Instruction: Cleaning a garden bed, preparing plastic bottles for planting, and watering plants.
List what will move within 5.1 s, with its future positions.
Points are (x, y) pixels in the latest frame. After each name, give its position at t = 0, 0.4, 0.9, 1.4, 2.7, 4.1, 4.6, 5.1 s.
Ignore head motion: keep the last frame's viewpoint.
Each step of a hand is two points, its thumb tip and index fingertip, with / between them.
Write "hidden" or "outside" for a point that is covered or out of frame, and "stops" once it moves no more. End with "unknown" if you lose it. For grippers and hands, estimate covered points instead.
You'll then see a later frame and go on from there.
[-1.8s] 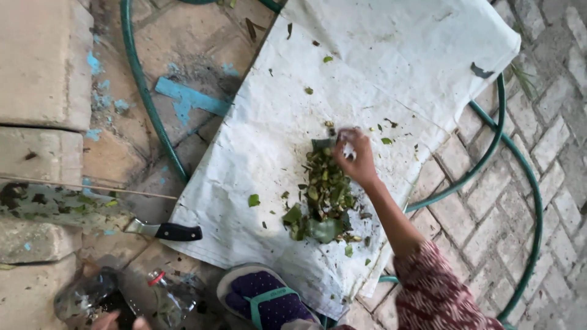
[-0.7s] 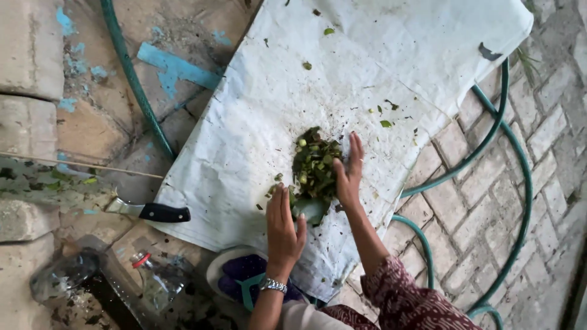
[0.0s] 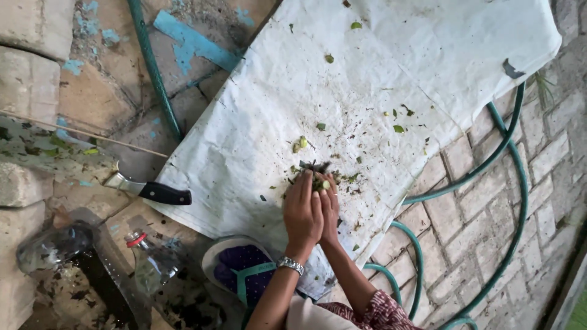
pile of chopped green leaves: (316, 183) (310, 180) (126, 179) outside outside outside outside outside
left hand: (318, 191)/(310, 171) (292, 167)/(292, 151) (27, 238)/(9, 207) outside outside outside outside outside
right hand: (323, 192)/(320, 176) (324, 168)/(304, 161) (159, 122)/(122, 118) outside outside outside outside outside

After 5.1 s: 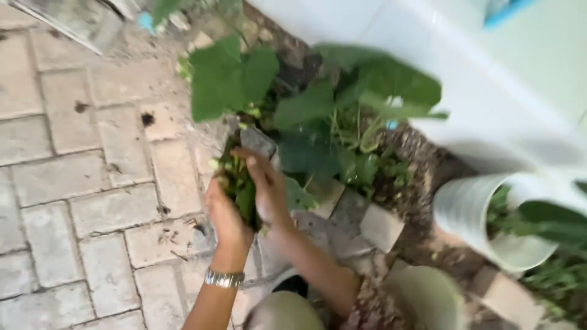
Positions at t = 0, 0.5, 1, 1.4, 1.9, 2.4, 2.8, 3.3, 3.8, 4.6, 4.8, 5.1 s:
pile of chopped green leaves: (240, 183) hidden hidden hidden hidden outside outside outside outside outside outside outside
left hand: (215, 181)/(231, 177) (11, 244)/(67, 222) outside outside outside outside outside outside outside outside outside outside
right hand: (251, 164)/(237, 160) outside unknown

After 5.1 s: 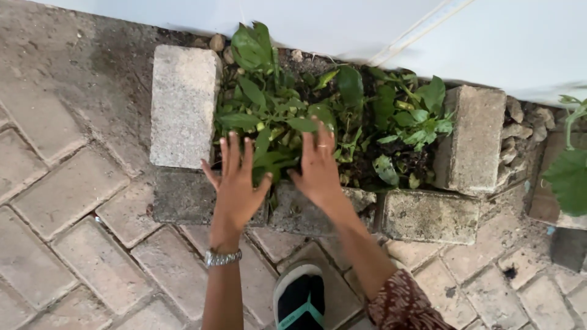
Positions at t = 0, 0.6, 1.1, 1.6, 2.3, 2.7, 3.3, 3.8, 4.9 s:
pile of chopped green leaves: (273, 156) (302, 167) (302, 167) (294, 161) (339, 170) (335, 162) (339, 162) (344, 158) (349, 175)
left hand: (271, 177)/(247, 142) (274, 217)/(278, 199) (298, 178)/(287, 149) (268, 173)/(275, 150) (318, 150)/(348, 119) (305, 150)/(307, 135) (319, 165)/(325, 151) (301, 159)/(317, 140) (411, 183)/(436, 184)
right hand: (284, 171)/(308, 121) (311, 193)/(303, 185) (347, 181)/(360, 163) (274, 170)/(296, 127) (351, 192)/(336, 176) (346, 181)/(339, 154) (350, 183)/(345, 165) (338, 180)/(350, 158) (539, 321)/(531, 289)

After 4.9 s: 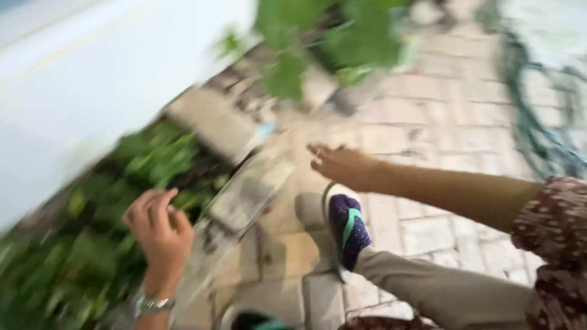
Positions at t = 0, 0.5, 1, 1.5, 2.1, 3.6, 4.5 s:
small yellow-green plant scrap: hidden (503, 124) (503, 124) (503, 124) (501, 126) (486, 14) (494, 19)
left hand: (164, 206)/(170, 192) (283, 185)/(298, 167) (402, 146)/(411, 141) (469, 121)/(470, 120) (494, 134)/(501, 135) (480, 20)/(480, 17) (490, 25)/(485, 23)
right hand: (337, 171)/(318, 161) (440, 202)/(437, 191) (476, 191)/(472, 179) (483, 207)/(479, 198) (543, 221)/(541, 217) (489, 45)/(486, 41) (538, 23)/(541, 18)

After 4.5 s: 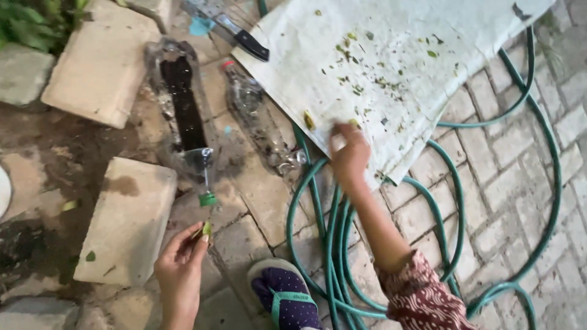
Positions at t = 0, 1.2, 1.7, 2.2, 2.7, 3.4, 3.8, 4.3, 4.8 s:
small yellow-green plant scrap: (206, 228) (176, 261) (222, 213) (271, 204) hidden hidden hidden hidden hidden
small handful of leftover leaf scraps: (350, 60) (348, 45) (352, 111) (378, 130) (260, 214) (165, 273) outside hidden hidden
left hand: (206, 238)/(201, 224) (172, 268)/(166, 257) (219, 225)/(215, 213) (268, 211)/(270, 202) (247, 192)/(262, 189) (148, 264)/(157, 259) outside outside (232, 188)/(185, 180)
right hand: (333, 135)/(335, 123) (348, 41)/(349, 32) (344, 121)/(344, 103) (376, 128)/(373, 124) (249, 210)/(243, 205) (190, 287)/(167, 288) (246, 245)/(239, 238) (302, 179)/(306, 176) (270, 169)/(297, 134)

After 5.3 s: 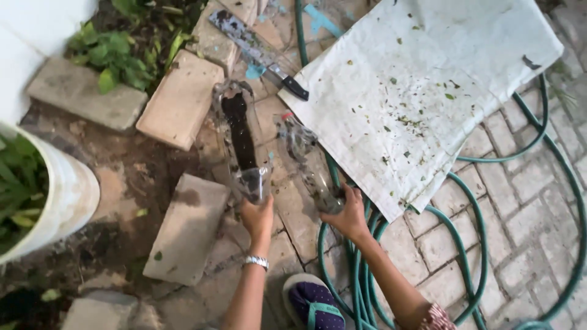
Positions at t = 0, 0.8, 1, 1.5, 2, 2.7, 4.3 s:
cut plastic bottle with green cap and dark soil: (242, 139) (249, 171) hidden hidden hidden hidden hidden
left hand: (272, 194)/(254, 198) outside unknown

